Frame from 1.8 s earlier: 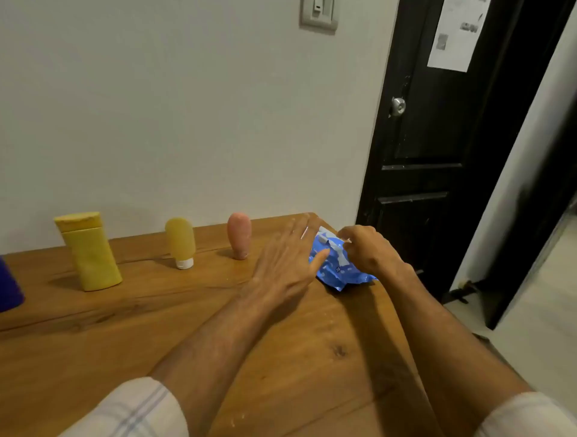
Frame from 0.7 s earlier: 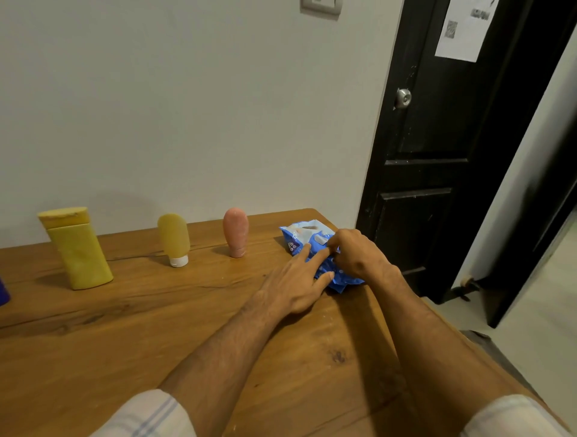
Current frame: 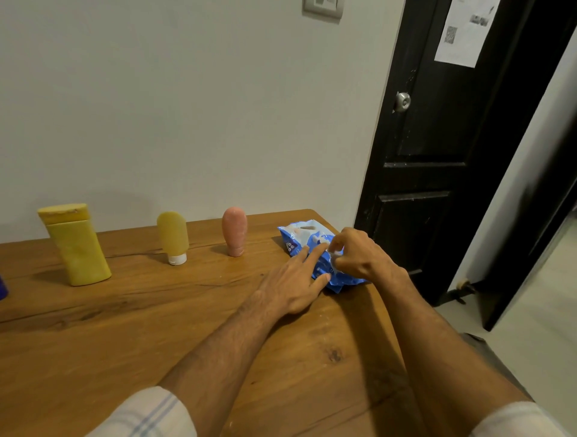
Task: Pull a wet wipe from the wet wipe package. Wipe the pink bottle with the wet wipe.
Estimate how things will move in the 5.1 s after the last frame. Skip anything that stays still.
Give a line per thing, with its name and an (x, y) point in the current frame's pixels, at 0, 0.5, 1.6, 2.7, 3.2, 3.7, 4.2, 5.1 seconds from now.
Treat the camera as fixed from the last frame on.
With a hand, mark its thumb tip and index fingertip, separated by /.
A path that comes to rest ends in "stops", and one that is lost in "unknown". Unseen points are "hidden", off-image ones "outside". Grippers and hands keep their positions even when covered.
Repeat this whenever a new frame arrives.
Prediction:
pink bottle: (234, 231) (234, 231) (234, 231) (236, 231) (230, 227) (168, 246) (61, 302) outside
white wet wipe: hidden (333, 246) (315, 221) (270, 234) (262, 243) (206, 270) (119, 332) outside
left hand: (329, 273)/(324, 240) (330, 273)/(323, 240) (268, 246)/(267, 249) (246, 250)/(227, 226) (245, 249)/(219, 221) (186, 279)/(155, 232) (86, 347)/(65, 316) outside/(3, 358)
right hand: (333, 258)/(329, 248) (344, 245)/(340, 245) (318, 215)/(323, 216) (276, 220)/(277, 227) (272, 229)/(271, 244) (219, 247)/(222, 272) (112, 300)/(113, 322) outside/(10, 399)

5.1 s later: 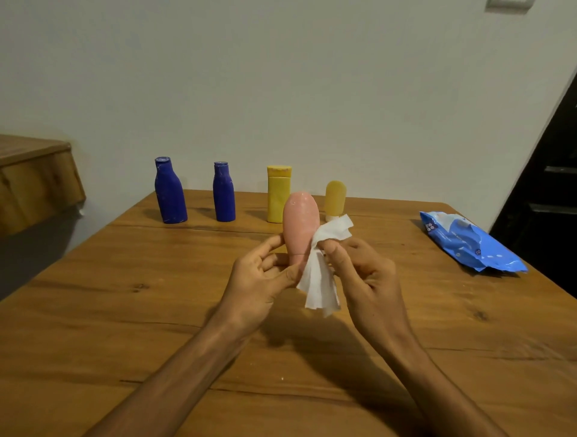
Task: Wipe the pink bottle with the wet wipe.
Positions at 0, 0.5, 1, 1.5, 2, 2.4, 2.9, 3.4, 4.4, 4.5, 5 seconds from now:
pink bottle: (301, 229) (306, 232) (304, 230) (306, 234) (303, 232) (306, 233) (308, 234) (302, 234) (310, 238) (308, 234) (320, 245)
white wet wipe: (323, 263) (329, 265) (325, 265) (324, 262) (302, 255) (315, 258) (305, 266) (303, 260) (310, 257) (301, 261) (296, 255)
left hand: (308, 273)/(293, 232) (312, 274)/(298, 234) (307, 273)/(297, 237) (310, 277)/(300, 240) (308, 284)/(302, 243) (314, 282)/(306, 240) (313, 288)/(307, 241) (318, 290)/(312, 246) (320, 279)/(315, 244) (317, 280)/(312, 247) (320, 285)/(321, 267)
right hand: (325, 245)/(313, 245) (320, 258)/(321, 245) (322, 262)/(319, 249) (323, 253)/(323, 237) (321, 274)/(309, 272) (313, 261)/(317, 254) (319, 260)/(318, 245) (316, 262)/(310, 247) (322, 248)/(321, 235) (315, 254)/(314, 241) (315, 254)/(315, 240)

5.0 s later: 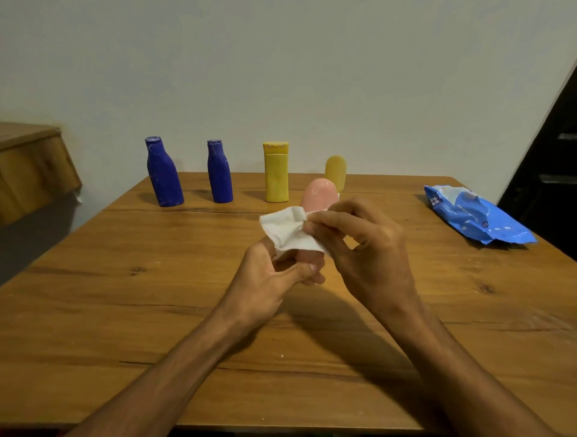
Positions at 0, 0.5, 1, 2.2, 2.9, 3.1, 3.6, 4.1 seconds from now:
pink bottle: (316, 219) (309, 215) (318, 226) (312, 212) (318, 231) (319, 232) (324, 239) (318, 236)
white wet wipe: (291, 231) (280, 240) (296, 226) (303, 233) (322, 212) (301, 224) (317, 208) (296, 225)
left hand: (317, 261)/(318, 243) (308, 263)/(313, 242) (317, 261)/(318, 238) (310, 253)/(316, 241) (321, 266)/(316, 228) (323, 268)/(316, 229) (322, 273)/(317, 229) (317, 268)/(314, 231)
right hand: (311, 229)/(311, 215) (304, 242)/(300, 228) (317, 227)/(315, 214) (320, 229)/(317, 212) (339, 211)/(341, 193) (327, 222)/(325, 204) (339, 210)/(339, 195) (319, 226)/(317, 213)

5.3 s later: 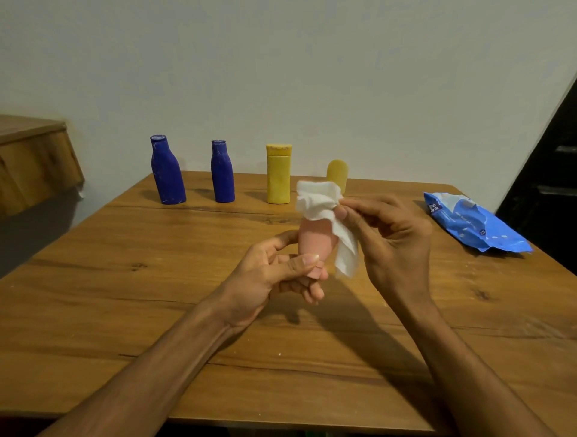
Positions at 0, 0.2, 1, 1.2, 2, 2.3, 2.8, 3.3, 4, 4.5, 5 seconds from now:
pink bottle: (317, 233) (312, 225) (320, 243) (319, 237) (325, 240) (308, 215) (316, 231) (314, 230) (315, 229) (322, 237) (322, 238)
white wet wipe: (326, 212) (303, 229) (309, 224) (297, 236) (332, 211) (292, 235) (306, 225) (292, 244) (301, 230) (330, 211) (330, 210)
left hand: (318, 261)/(320, 233) (312, 252)/(316, 235) (320, 273)/(319, 241) (317, 270)/(316, 244) (325, 271)/(321, 247) (306, 246)/(311, 240) (320, 264)/(317, 239) (316, 267)/(316, 261) (316, 260)/(313, 240) (322, 266)/(319, 240) (322, 269)/(316, 237)
right hand: (341, 212)/(342, 197) (320, 230)/(319, 215) (327, 227)/(327, 214) (314, 244)/(311, 231) (348, 211)/(349, 197) (310, 240)/(306, 224) (321, 229)/(320, 213) (301, 253)/(298, 240) (318, 235)/(317, 220) (346, 211)/(346, 198) (347, 214)/(345, 198)

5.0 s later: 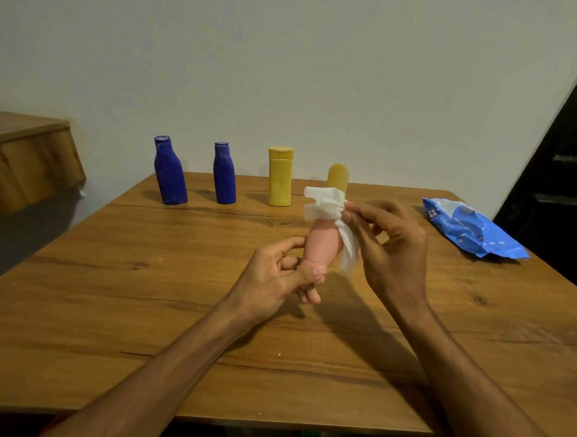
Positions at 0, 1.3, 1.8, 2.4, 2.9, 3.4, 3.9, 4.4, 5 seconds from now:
pink bottle: (324, 241) (315, 235) (318, 239) (318, 236) (322, 241) (313, 228) (299, 219) (291, 212) (292, 209)
white wet wipe: (332, 213) (313, 225) (295, 237) (292, 239) (330, 209) (311, 223) (322, 211) (296, 234) (296, 236)
left hand: (323, 271)/(318, 239) (316, 260)/(315, 239) (314, 267)/(314, 253) (315, 264)/(316, 265) (320, 272)/(314, 238) (315, 252)/(309, 231) (299, 239)/(301, 227) (297, 245)/(291, 215) (296, 246)/(291, 215)
right hand: (348, 217)/(347, 201) (332, 228)/(330, 212) (313, 243)/(309, 228) (312, 245)/(307, 234) (346, 217)/(345, 201) (325, 229)/(322, 212) (337, 221)/(334, 209) (303, 245)/(304, 229) (303, 247)/(305, 233)

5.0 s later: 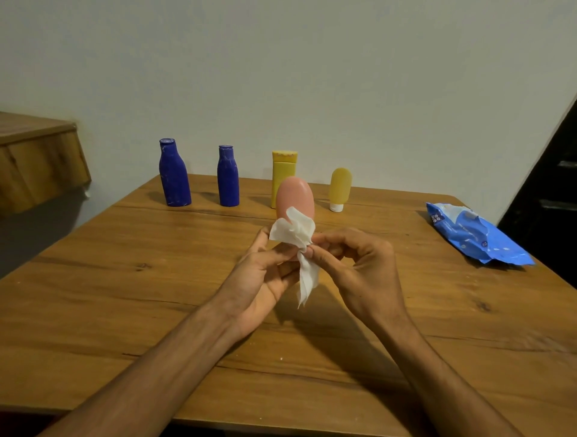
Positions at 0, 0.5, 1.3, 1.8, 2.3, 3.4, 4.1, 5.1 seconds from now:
white wet wipe: (299, 240) (302, 239) (300, 241) (298, 245) (293, 246) (295, 244) (295, 256) (301, 247)
left hand: (299, 250)/(294, 219) (300, 248)/(299, 221) (300, 251)/(306, 230) (303, 249)/(303, 225) (293, 244)/(296, 223) (299, 240)/(305, 224) (290, 242)/(304, 228) (296, 243)/(307, 226)
right hand: (306, 250)/(308, 237) (311, 248)/(312, 234) (314, 247)/(313, 229) (316, 245)/(312, 226) (309, 249)/(309, 232) (313, 251)/(310, 229) (313, 254)/(312, 235) (324, 247)/(322, 226)

